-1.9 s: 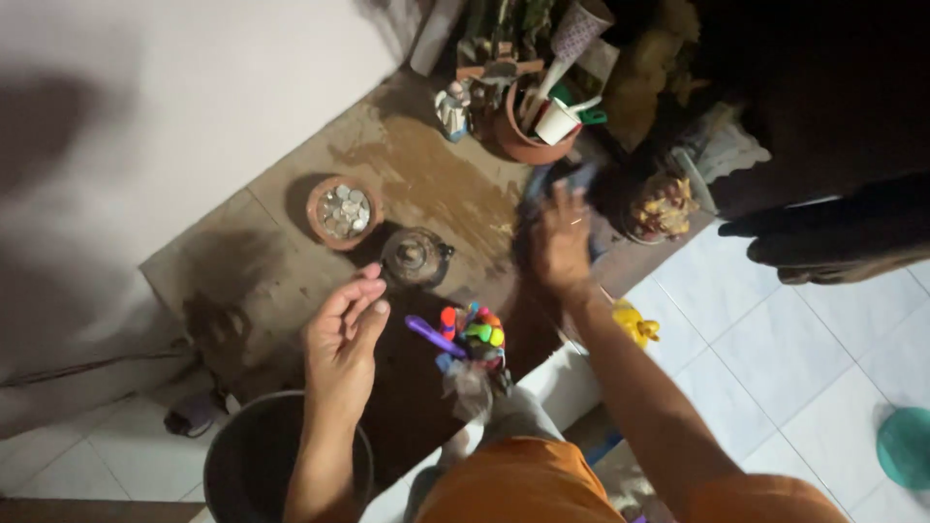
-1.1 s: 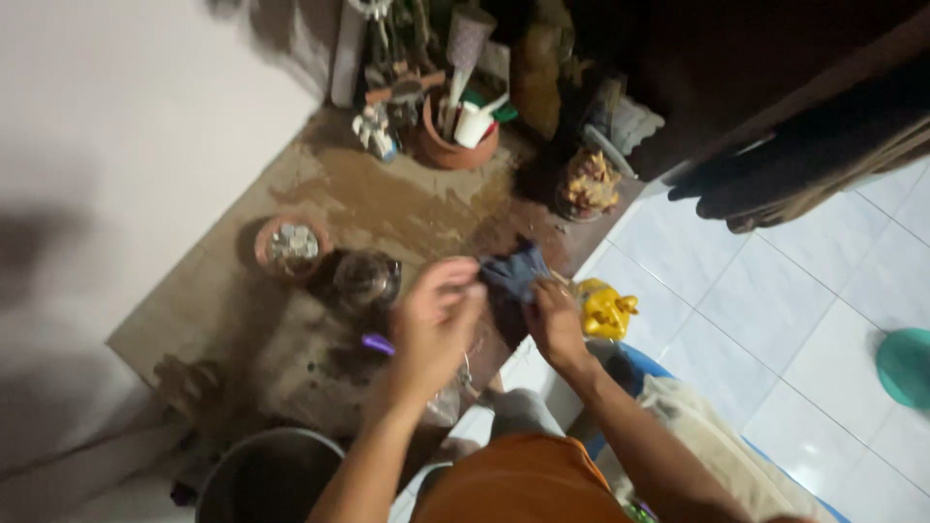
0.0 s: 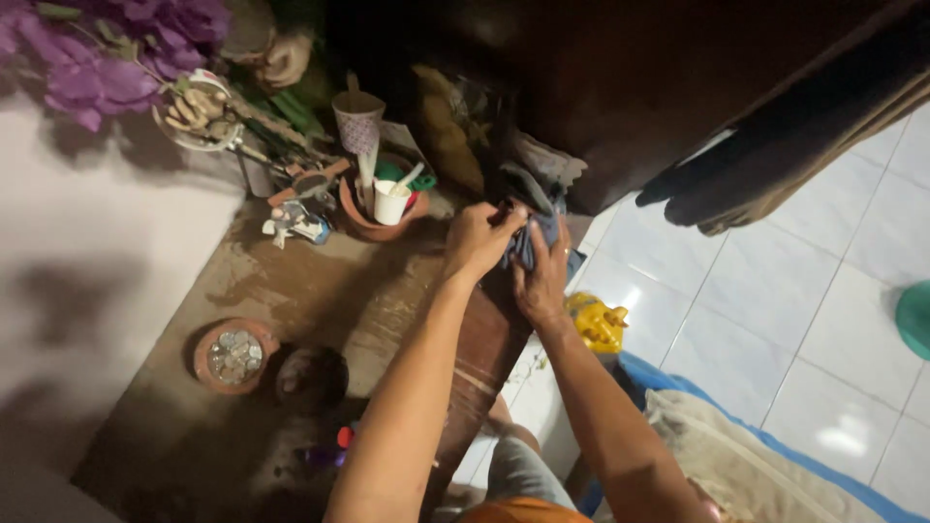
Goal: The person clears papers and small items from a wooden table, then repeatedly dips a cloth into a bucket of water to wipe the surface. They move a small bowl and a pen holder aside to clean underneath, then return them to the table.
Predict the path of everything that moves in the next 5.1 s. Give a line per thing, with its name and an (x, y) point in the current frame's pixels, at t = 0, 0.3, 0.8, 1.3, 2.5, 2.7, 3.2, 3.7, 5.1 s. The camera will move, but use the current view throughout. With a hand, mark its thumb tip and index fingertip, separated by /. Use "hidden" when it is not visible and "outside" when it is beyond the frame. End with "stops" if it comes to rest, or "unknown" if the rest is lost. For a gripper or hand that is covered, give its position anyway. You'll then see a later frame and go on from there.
blue cleaning cloth: (535, 237) (555, 243) (593, 273) (548, 247) (516, 265) (511, 270) (519, 297) (554, 249) (414, 305)
ornate gold and red figurine: (511, 215) (518, 222) (473, 254) (468, 256) (433, 289) (452, 280) (493, 240) (507, 243) (499, 250)
left hand: (524, 215)/(507, 226) (538, 223)/(505, 206) (481, 239)/(457, 223) (474, 254)/(457, 221) (441, 295)/(425, 262) (463, 285)/(447, 253) (506, 239)/(489, 217) (496, 238)/(461, 211) (479, 330)/(456, 311)
right hand: (511, 256)/(533, 223) (527, 274)/(559, 237) (561, 298)/(580, 267) (522, 254)/(544, 224) (489, 297)/(498, 254) (502, 304)/(504, 262) (514, 332)/(513, 293) (546, 269)/(543, 245) (578, 259)/(573, 252)

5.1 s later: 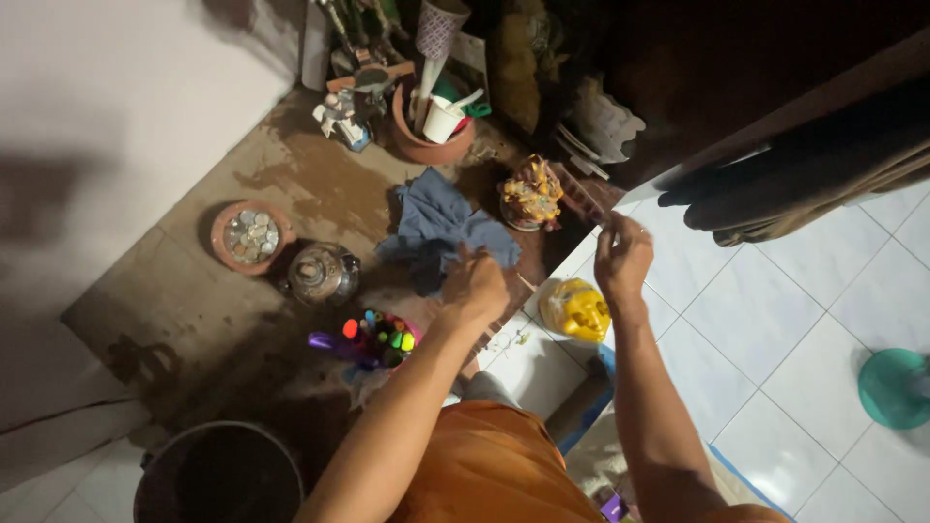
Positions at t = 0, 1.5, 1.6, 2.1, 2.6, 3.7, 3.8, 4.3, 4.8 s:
blue cleaning cloth: (440, 230) (470, 250) (459, 250) (446, 258) (444, 239) (433, 211) (424, 218) (530, 271) (582, 216)
pink pen holder with markers: (381, 340) (381, 340) (381, 340) (381, 340) (394, 345) (387, 342) (388, 348) (396, 348) (439, 250)
left hand: (498, 267)/(478, 247) (457, 230)/(454, 222) (432, 239)/(425, 222) (395, 334)/(351, 290) (378, 365)/(363, 354) (387, 377)/(378, 343) (385, 380)/(379, 343) (391, 378)/(384, 337) (433, 274)/(423, 251)
right hand: (606, 227)/(604, 218) (472, 260)/(481, 239) (471, 277)/(470, 245) (430, 320)/(418, 283) (419, 249)/(454, 196) (409, 222)/(432, 179) (397, 248)/(399, 200) (515, 306)/(523, 267) (569, 238)/(575, 208)

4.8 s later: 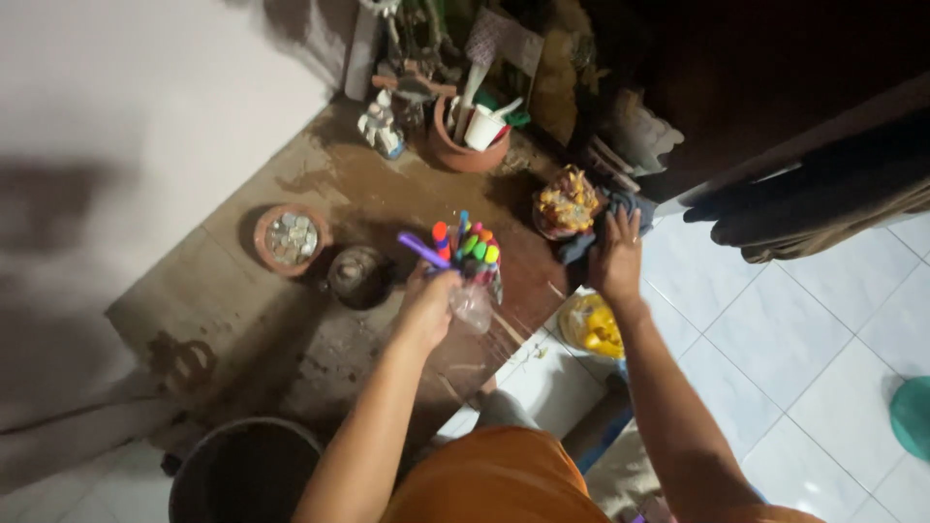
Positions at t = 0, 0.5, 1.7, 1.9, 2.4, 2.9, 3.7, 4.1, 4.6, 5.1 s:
blue cleaning cloth: (607, 225) (522, 267) (416, 295) (378, 281) (451, 340) (528, 283) (579, 224) (593, 219) (603, 233) (582, 281)
pink pen holder with markers: (468, 256) (448, 201) (442, 188) stops
small dark lidded metal pot: (359, 276) (359, 276) (351, 278) (346, 279) (421, 286) (484, 260) (505, 221) (512, 195) (521, 168) (532, 167)
left hand: (462, 279)/(452, 256) (446, 214)/(439, 208) (359, 285)/(314, 287) (359, 280)/(321, 288) (453, 286)/(400, 272) (512, 274)/(462, 241) (531, 238)/(489, 225) (533, 211)/(482, 210) (531, 191)/(486, 191) (532, 194)/(497, 193)
right hand: (594, 246)/(601, 217) (517, 295)/(516, 259) (422, 285)/(415, 263) (379, 279)/(377, 250) (454, 321)/(457, 297) (533, 268)/(542, 249) (547, 226)/(585, 180) (565, 222)/(597, 190) (576, 230)/(612, 190) (602, 255)/(606, 247)

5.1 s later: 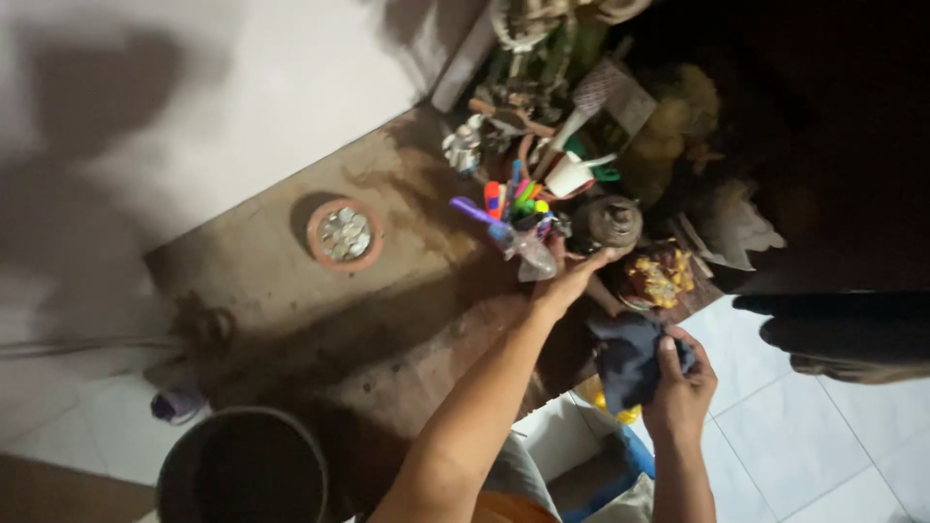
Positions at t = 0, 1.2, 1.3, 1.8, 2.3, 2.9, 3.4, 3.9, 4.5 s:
blue cleaning cloth: (632, 360) (249, 428) (240, 435) (247, 450) (257, 447) (309, 419) (238, 443) (277, 448) (232, 466)
small dark lidded metal pot: (609, 225) (594, 237) stops
left hand: (602, 254)/(561, 237) (245, 501)/(210, 455) (250, 505)/(230, 456) (243, 476)/(244, 442) (211, 491)/(207, 476) (249, 462)/(258, 444) (219, 470)/(215, 455) (255, 501)/(251, 450) (218, 468)/(219, 435)
right hand: (662, 340)/(668, 332) (273, 447)/(287, 425) (263, 440)/(274, 436) (247, 470)/(268, 459) (298, 421)/(309, 409) (342, 396)/(353, 387) (242, 445)/(279, 420) (290, 429)/(300, 412) (211, 452)/(255, 427)

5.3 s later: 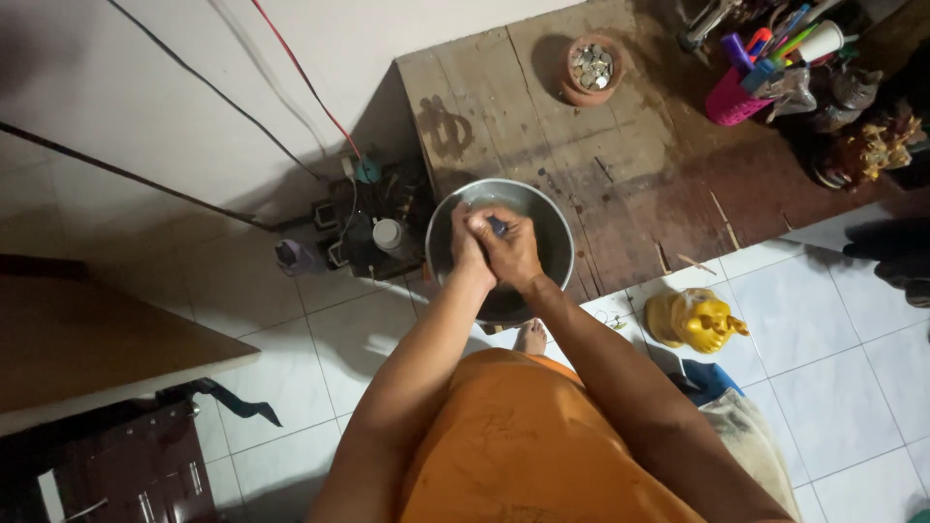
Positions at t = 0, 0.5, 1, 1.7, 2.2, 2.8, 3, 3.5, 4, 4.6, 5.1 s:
blue cleaning cloth: (496, 227) (496, 225) (501, 225) (516, 188) (525, 149) (549, 139) (551, 144) (539, 158) (608, 144) (643, 33) outside
left hand: (475, 192)/(485, 197) (493, 206)/(496, 222) (486, 213)/(497, 221) (493, 172)/(483, 170) (518, 136)/(513, 119) (534, 115)/(547, 78) (518, 101)/(539, 67) (520, 103)/(550, 97) (630, 82)/(633, 55) outside outside
right hand: (482, 228)/(495, 196) (493, 208)/(501, 207) (514, 190)/(504, 210) (545, 188)/(562, 153) (560, 131)/(547, 104) (548, 125)/(528, 124) (585, 96)/(575, 113) (633, 69)/(593, 58) (606, 127)/(600, 131) (690, 26)/(681, 36) outside

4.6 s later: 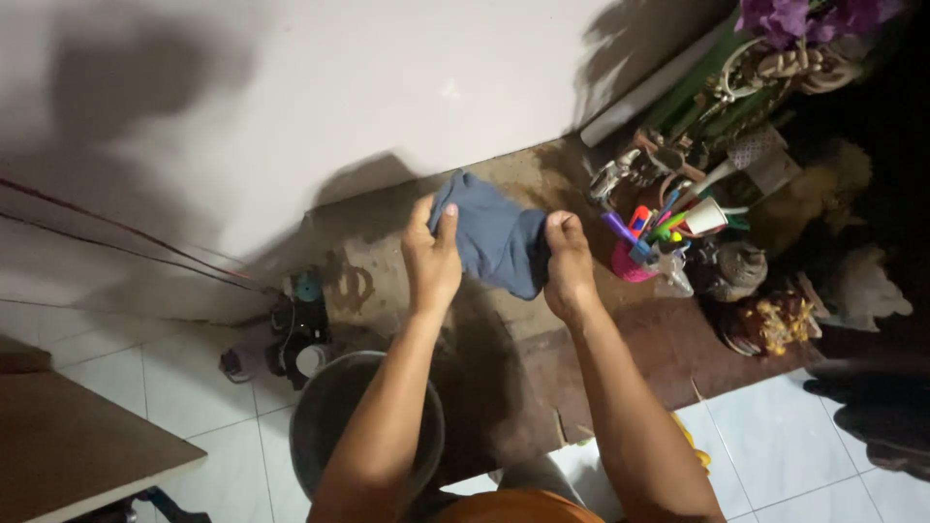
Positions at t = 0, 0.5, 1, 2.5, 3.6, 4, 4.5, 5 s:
blue cleaning cloth: (494, 235) (531, 146) (523, 169) (444, 190) (356, 212) (354, 253) (351, 242) (345, 216)
left hand: (450, 209)/(450, 196) (492, 123)/(470, 111) (484, 172)/(489, 164) (421, 214)/(440, 209) (345, 242)/(343, 232) (340, 261)/(340, 253) (342, 274)/(346, 259) (339, 242)/(343, 237)
right hand: (554, 219)/(549, 225) (570, 125)/(591, 109) (518, 182)/(524, 164) (474, 261)/(491, 201) (432, 258)/(425, 246) (381, 276)/(378, 266) (393, 278)/(395, 271) (407, 286)/(410, 281)

